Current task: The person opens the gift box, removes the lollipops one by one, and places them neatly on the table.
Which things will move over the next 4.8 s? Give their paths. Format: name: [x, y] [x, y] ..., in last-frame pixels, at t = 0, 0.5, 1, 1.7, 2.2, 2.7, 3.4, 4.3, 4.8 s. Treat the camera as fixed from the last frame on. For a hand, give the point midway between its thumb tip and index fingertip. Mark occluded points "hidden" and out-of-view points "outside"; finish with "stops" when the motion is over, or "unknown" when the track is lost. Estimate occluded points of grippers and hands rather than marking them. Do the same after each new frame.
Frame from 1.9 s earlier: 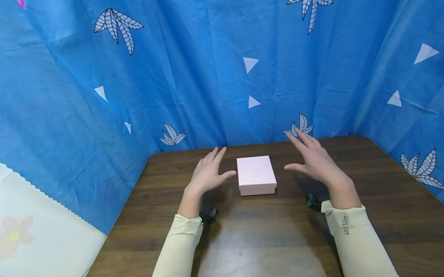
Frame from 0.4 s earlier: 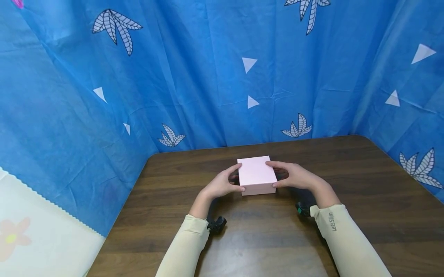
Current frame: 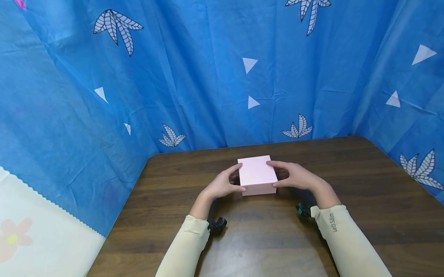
pink gift box lid: [257, 171] [257, 170] [257, 168] [255, 159] [256, 156] [256, 153] [263, 155] [263, 159] [257, 155]
left hand: [244, 177] [244, 176] [244, 174] [241, 165] [240, 159] [240, 155] [243, 160] [243, 155] [237, 152]

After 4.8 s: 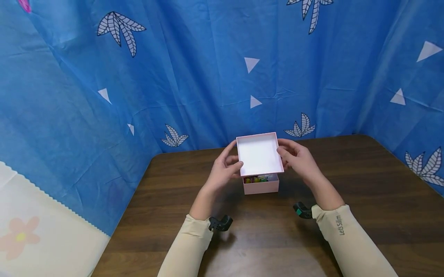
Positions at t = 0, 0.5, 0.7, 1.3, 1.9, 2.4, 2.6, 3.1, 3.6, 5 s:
pink gift box lid: [259, 155] [244, 149] [240, 149] [221, 155] [205, 160] [202, 166] [204, 169] [206, 177] [206, 179] [205, 180]
left hand: [239, 152] [225, 148] [221, 148] [202, 148] [188, 154] [186, 161] [187, 164] [190, 171] [191, 175] [185, 167]
right hand: [278, 144] [263, 154] [259, 157] [237, 161] [219, 163] [215, 172] [217, 175] [219, 181] [220, 184] [217, 177]

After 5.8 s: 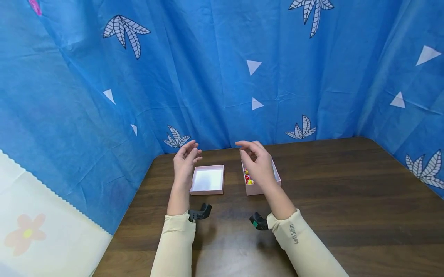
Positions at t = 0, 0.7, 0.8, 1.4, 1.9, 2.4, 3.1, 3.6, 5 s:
yellow lollipop: [249, 170] [249, 170] [249, 170] [249, 170] [249, 170] [249, 170] [249, 169] [248, 170] [265, 153]
left hand: [194, 145] [236, 162] [239, 164] [244, 168] stops
right hand: [238, 148] [260, 143] [259, 144] [260, 148] [253, 153] [251, 161] [247, 168] [247, 169] [266, 152]

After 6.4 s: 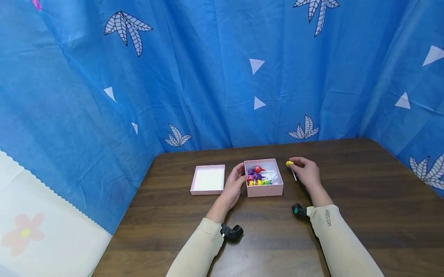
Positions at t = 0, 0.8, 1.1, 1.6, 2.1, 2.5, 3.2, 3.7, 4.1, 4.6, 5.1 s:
right hand: [292, 162] [291, 164] [291, 164] [292, 160] [288, 149] [269, 154] [254, 171] [251, 179] [250, 183] stops

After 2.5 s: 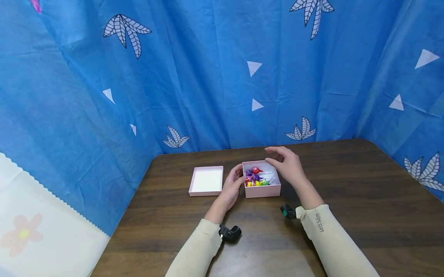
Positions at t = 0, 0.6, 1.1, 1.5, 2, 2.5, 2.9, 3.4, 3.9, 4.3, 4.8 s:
yellow and red lollipop: [249, 184] [249, 184] [249, 184] [249, 184] [250, 184] [250, 184] [249, 181] [250, 174] [252, 166] [256, 157] [267, 150]
right hand: [267, 155] [252, 171] [249, 179] [248, 184] [248, 185] [249, 186] [248, 183] [248, 175] [252, 165] [257, 157] [269, 149]

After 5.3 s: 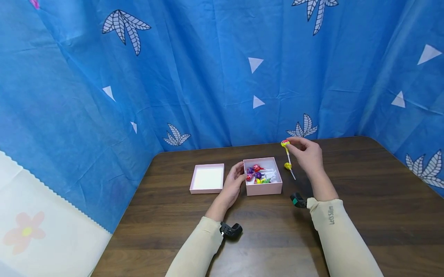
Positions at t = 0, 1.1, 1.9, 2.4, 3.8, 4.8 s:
yellow and red lollipop: [285, 144] [295, 163] stops
right hand: [288, 141] [299, 161] [299, 163] [299, 153] [260, 157] [252, 178]

